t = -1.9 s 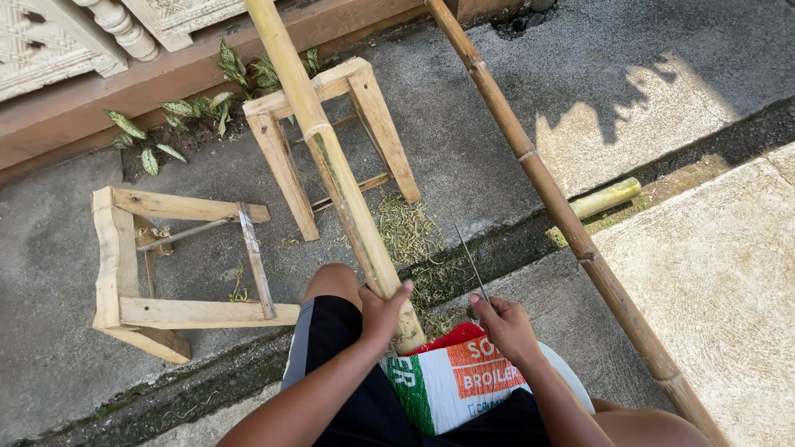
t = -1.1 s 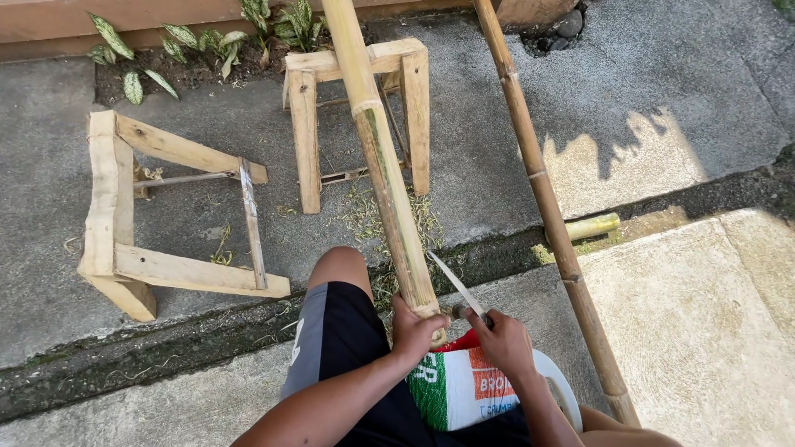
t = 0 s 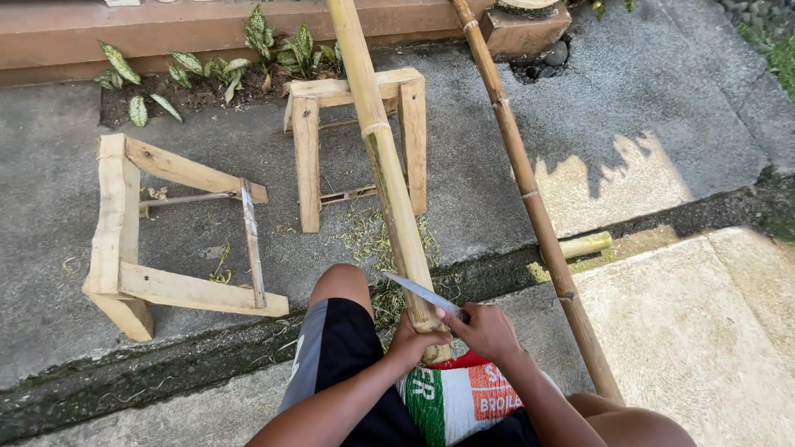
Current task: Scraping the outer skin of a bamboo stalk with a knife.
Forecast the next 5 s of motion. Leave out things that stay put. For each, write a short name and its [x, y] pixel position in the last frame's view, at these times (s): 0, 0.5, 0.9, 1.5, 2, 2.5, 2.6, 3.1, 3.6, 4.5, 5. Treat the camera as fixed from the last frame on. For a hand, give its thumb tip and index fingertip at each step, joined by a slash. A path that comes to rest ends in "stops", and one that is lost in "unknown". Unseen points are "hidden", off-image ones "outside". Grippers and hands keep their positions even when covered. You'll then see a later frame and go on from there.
pale green-yellow bamboo stalk: [389, 178] [403, 185] [394, 186] [393, 186] [397, 192] [391, 188] [391, 187] [391, 179] [391, 188] [392, 195] [395, 197]
long steel knife with dark handle: [437, 300] [452, 329] [452, 328] [451, 322] [449, 314] [445, 305] [448, 315] [447, 307] [446, 306] [441, 283] [440, 283]
left hand: [446, 337]/[428, 313] [433, 306]/[420, 301] [425, 295]/[404, 273] [425, 287]/[397, 261] [424, 281]/[392, 254] [415, 268]/[384, 244] [416, 278]/[386, 254] [418, 269]/[388, 243] [420, 270]/[389, 242] [415, 251]/[386, 229] [415, 245]/[387, 223]
right hand: [440, 314]/[471, 330] [438, 336]/[471, 343] [435, 339]/[474, 344] [435, 332]/[474, 338] [431, 326]/[472, 334] [431, 314]/[470, 321] [432, 327]/[475, 336] [431, 317]/[469, 326] [429, 317]/[466, 324] [423, 294]/[462, 299] [422, 291]/[458, 300]

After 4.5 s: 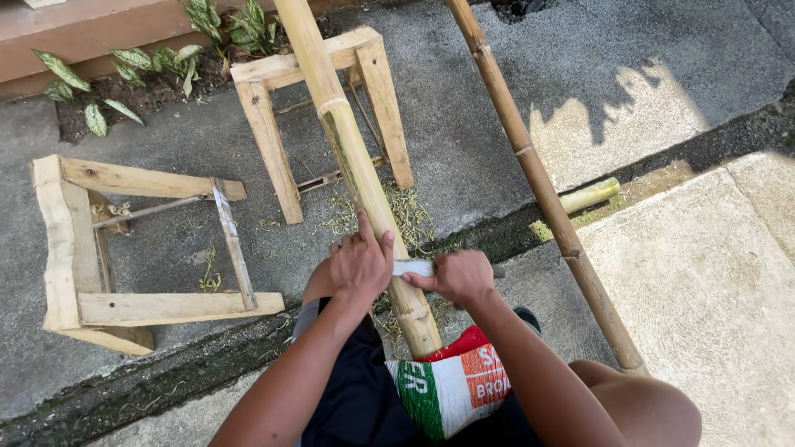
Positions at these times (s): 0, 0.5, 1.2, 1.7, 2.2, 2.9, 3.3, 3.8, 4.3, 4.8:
pale green-yellow bamboo stalk: [360, 179] [363, 182] [361, 183] [355, 174] [362, 182] [362, 180] [371, 186] [370, 185] [377, 188] [378, 182]
long steel knife with dark handle: [422, 268] [421, 269] [421, 263] [419, 262] [416, 241] [428, 289] [429, 275] [427, 263] [422, 238] [412, 208]
left hand: [390, 238]/[359, 216] [390, 231]/[358, 210] [389, 221]/[354, 199] [387, 223]/[353, 201] [386, 210]/[352, 188] [392, 261]/[357, 233] [392, 247]/[360, 224] [388, 225]/[358, 203] [384, 202]/[358, 182] [379, 182]/[352, 163]
right hand: [404, 283]/[447, 282] [402, 279]/[443, 283] [402, 270]/[442, 276] [400, 272]/[443, 278] [396, 250]/[437, 256] [409, 300]/[456, 301] [411, 290]/[459, 291] [407, 269]/[451, 270] [404, 252]/[449, 250] [397, 226]/[442, 222]

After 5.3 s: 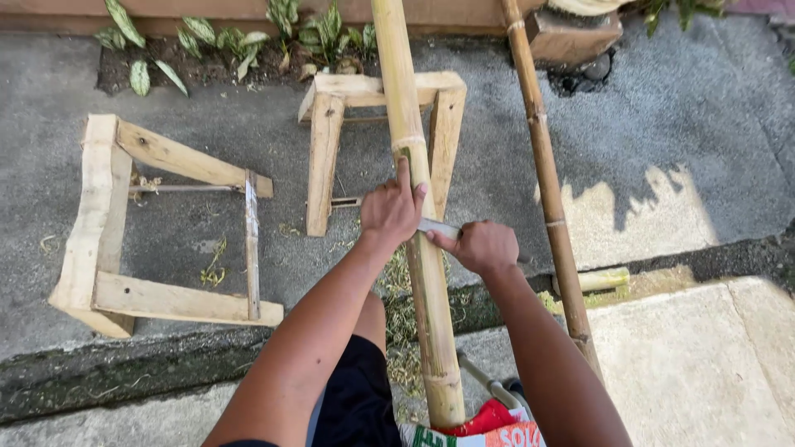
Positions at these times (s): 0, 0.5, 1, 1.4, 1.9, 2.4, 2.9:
long steel knife with dark handle: [450, 231] [443, 192] [450, 275] [448, 294] [455, 257] [459, 254] [465, 225]
left hand: [423, 182]/[398, 157] [424, 134]/[394, 95] [478, 362]/[426, 316] [467, 355]/[435, 317] [472, 352]/[440, 316] [479, 352]/[441, 311] [481, 352]/[444, 312]
right hand: [429, 232]/[470, 245] [426, 194]/[462, 219] [441, 283]/[475, 293] [441, 306]/[479, 300] [447, 268]/[482, 271] [447, 267]/[494, 278] [451, 237]/[495, 253]

